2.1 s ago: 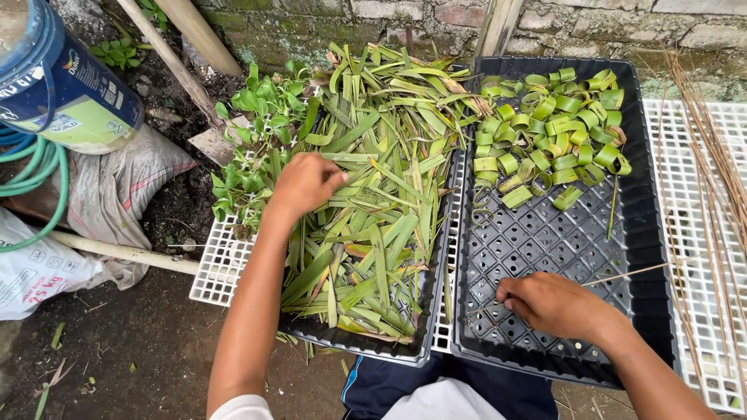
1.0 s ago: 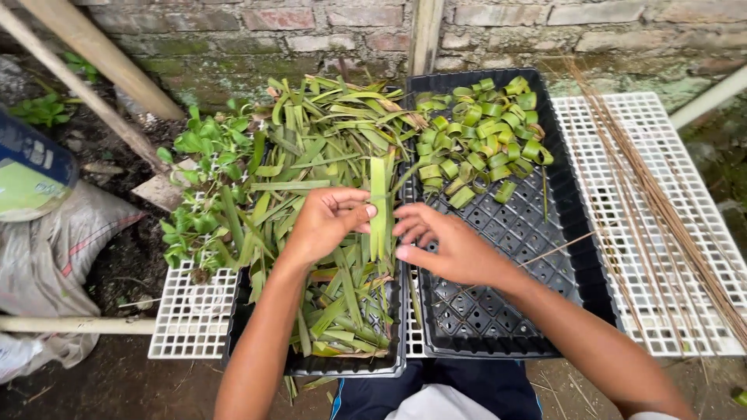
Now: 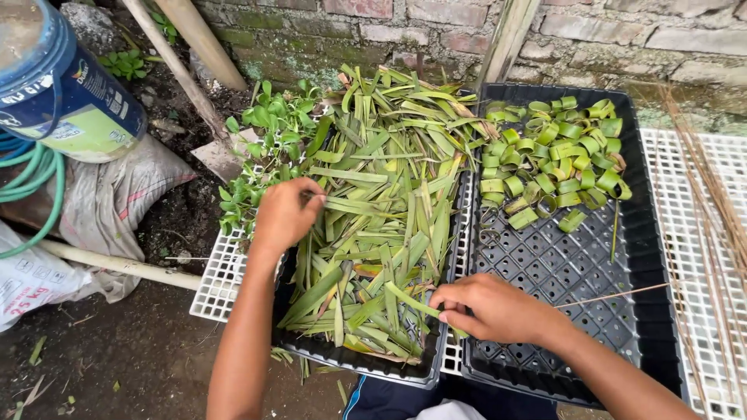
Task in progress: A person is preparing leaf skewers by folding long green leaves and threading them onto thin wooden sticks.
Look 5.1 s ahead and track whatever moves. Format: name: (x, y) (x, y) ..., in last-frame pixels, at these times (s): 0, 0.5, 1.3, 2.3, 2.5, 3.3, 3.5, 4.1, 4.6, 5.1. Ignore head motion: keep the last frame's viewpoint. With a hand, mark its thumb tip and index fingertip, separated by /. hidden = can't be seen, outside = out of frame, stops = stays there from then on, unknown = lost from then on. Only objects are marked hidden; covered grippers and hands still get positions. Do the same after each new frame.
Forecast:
light green leaf strip: (423, 308) (383, 321) (394, 329) stops
yellow-green leaf strip: hidden hidden hidden hidden hidden (374, 227) (374, 227) (390, 203) (367, 218) (475, 237)
left hand: (320, 202)/(324, 197) (353, 187)/(364, 176) (400, 185)/(399, 176) (390, 166)/(385, 137) (358, 146)/(360, 107) (349, 160)/(353, 151) (337, 178)/(351, 157) (383, 213)/(388, 214) (374, 203)/(370, 193) (477, 213)/(489, 207)
right hand: (441, 315)/(439, 318) (417, 334)/(403, 322) (436, 294)/(428, 291) (465, 314)/(455, 314) (463, 319)/(452, 318) (455, 325)/(448, 323) (453, 323)/(447, 322) (455, 322)/(456, 324) (455, 326)/(452, 323) (468, 267)/(457, 271)

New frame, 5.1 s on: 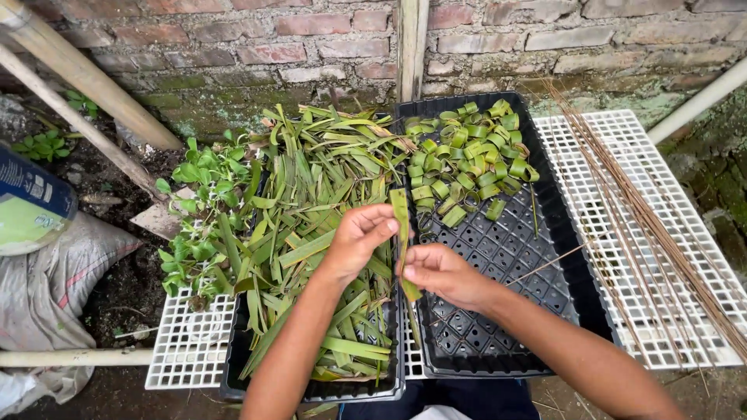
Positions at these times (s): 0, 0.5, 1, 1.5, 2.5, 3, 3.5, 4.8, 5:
yellow-green leaf strip: (404, 243) (391, 231) (399, 235) (412, 243) (417, 237) (421, 230) (417, 231) (394, 222) (397, 226)
left hand: (401, 220)/(410, 212) (388, 220)/(384, 210) (396, 227)/(392, 214) (402, 235)/(413, 221) (408, 248)/(408, 242) (418, 244)/(423, 245) (416, 240)/(419, 244) (396, 232)/(394, 221) (398, 237)/(396, 223)
right hand: (403, 271)/(395, 277) (421, 247)/(412, 226) (407, 265)/(399, 267) (415, 251)/(431, 206) (428, 249)/(435, 215) (428, 241)/(432, 207) (426, 242)/(433, 217) (447, 288)/(448, 289) (427, 238)/(419, 239)

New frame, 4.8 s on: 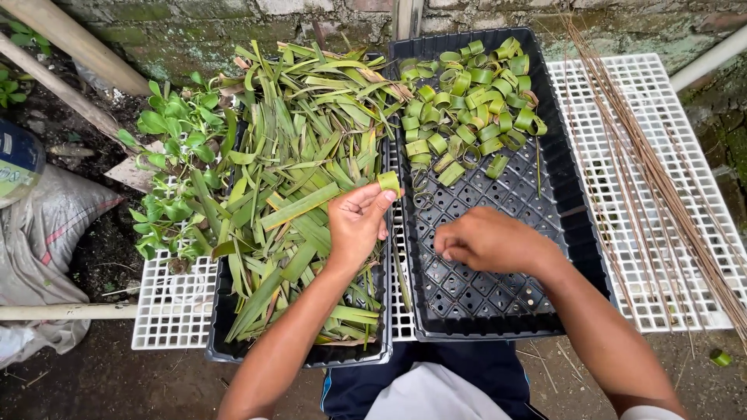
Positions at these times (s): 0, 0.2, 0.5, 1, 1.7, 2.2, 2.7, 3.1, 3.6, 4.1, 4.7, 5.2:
yellow-green leaf strip: (389, 182) (390, 184) (393, 185) (399, 199) (414, 211) (414, 213) (416, 214) (412, 234) (415, 218) (416, 222) (418, 228) (382, 221)
thin wooden stick: (529, 231) (530, 229) (525, 222) (527, 227) (544, 231) (542, 214) (539, 212) (532, 202) (537, 206) (543, 207) (549, 220) (552, 254)
left hand: (391, 194)/(389, 181) (393, 200)/(391, 184) (398, 205)/(395, 190) (403, 209)/(408, 197) (408, 210)/(410, 197) (411, 213)/(418, 202) (414, 219)/(420, 210) (413, 229)/(422, 221) (420, 223)/(426, 203) (422, 220)/(429, 209) (425, 223)/(430, 211) (409, 217)/(413, 209)
right hand: (445, 254)/(446, 256) (425, 202)/(416, 204) (423, 204)/(416, 201) (423, 214)/(424, 220) (430, 203)/(421, 203) (429, 205)/(418, 205) (428, 213)/(425, 213) (422, 224)/(418, 226) (433, 215)/(424, 215) (438, 215)/(430, 211) (436, 217)/(427, 218) (464, 221)/(453, 216)

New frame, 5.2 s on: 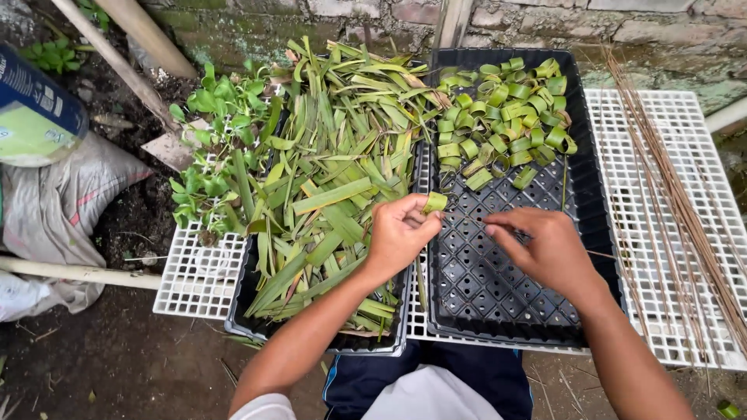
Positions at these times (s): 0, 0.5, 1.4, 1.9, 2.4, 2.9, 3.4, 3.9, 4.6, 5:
yellow-green leaf strip: (435, 203) (449, 219) (443, 164) stops
green leaf strip: hidden hidden hidden hidden (377, 186) (406, 204) (426, 226) (405, 203) (426, 217) (430, 223)
thin wooden stick: (589, 252) (590, 244) (595, 247) (575, 257) (538, 266) stops
left hand: (438, 217)/(443, 210) (449, 232)/(454, 230) (476, 262)/(480, 206) (335, 187)/(340, 170) (378, 169)/(372, 161) (409, 187)/(405, 180) (392, 187)/(391, 174) (407, 191)/(407, 193) (421, 204)/(435, 198) (418, 207)/(432, 211)
right hand: (492, 227)/(481, 221) (511, 246)/(509, 240) (529, 235)/(531, 237) (490, 261)/(488, 266) (450, 242)/(439, 222) (427, 230)/(429, 202) (426, 231)/(439, 214) (421, 239)/(412, 236) (427, 229)/(443, 183) (434, 230)/(447, 180)

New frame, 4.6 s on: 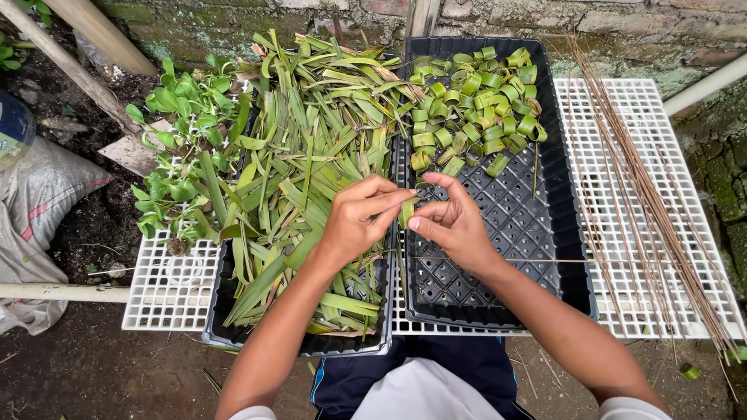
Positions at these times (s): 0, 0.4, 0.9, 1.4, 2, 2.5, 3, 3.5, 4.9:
green leaf strip: (407, 212) (412, 218) (422, 220) (412, 213) (416, 192) (414, 188) (400, 179) (402, 184) (413, 186)
thin wooden stick: (516, 260) (516, 260) (516, 260) (516, 260) (516, 260) (516, 260) (520, 244) (527, 219) (534, 225)
left hand: (402, 199)/(416, 193) (399, 203)/(414, 206) (407, 208)/(421, 210) (401, 201)/(413, 202) (414, 200)/(417, 198) (422, 200)/(422, 196) (403, 190)/(405, 182) (405, 196)/(405, 184) (410, 198)/(413, 184)
right hand: (409, 224)/(423, 177) (416, 225)/(426, 174) (421, 223)/(427, 174) (415, 217)/(422, 176) (421, 206)/(435, 186) (418, 204)/(438, 178) (431, 250)/(438, 249) (425, 198)/(418, 195) (430, 196)/(419, 194)

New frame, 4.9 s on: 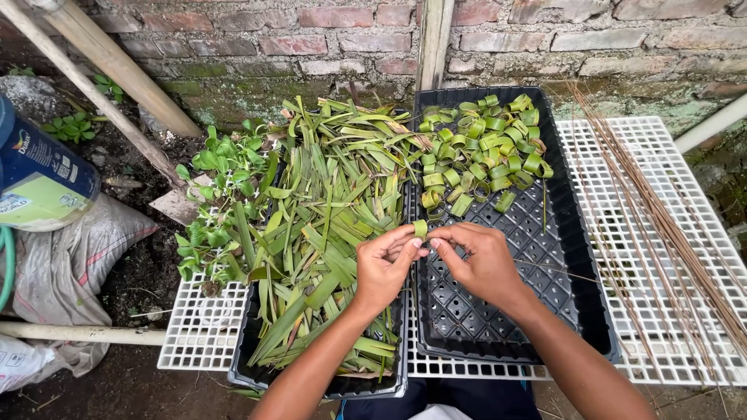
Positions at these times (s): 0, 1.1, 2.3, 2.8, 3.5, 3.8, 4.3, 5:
green leaf strip: (420, 230) (423, 240) (428, 237) (427, 247) (428, 241) (430, 241) (412, 230) (453, 254)
thin wooden stick: (531, 265) (529, 251) (531, 244) (530, 236) (535, 237) (534, 240) (544, 279) (583, 290)
left hand: (418, 241)/(421, 228) (417, 245)/(424, 239) (421, 246)/(429, 242) (421, 252)/(430, 248) (427, 250)/(431, 239) (433, 252)/(435, 241) (411, 241)/(413, 236) (446, 265)/(455, 262)
right hand: (436, 239)/(425, 237) (435, 242)/(427, 244) (436, 246)/(431, 246) (432, 252)/(424, 251) (439, 246)/(431, 244) (438, 247)/(431, 246) (446, 274)/(435, 266) (495, 276)/(496, 273)

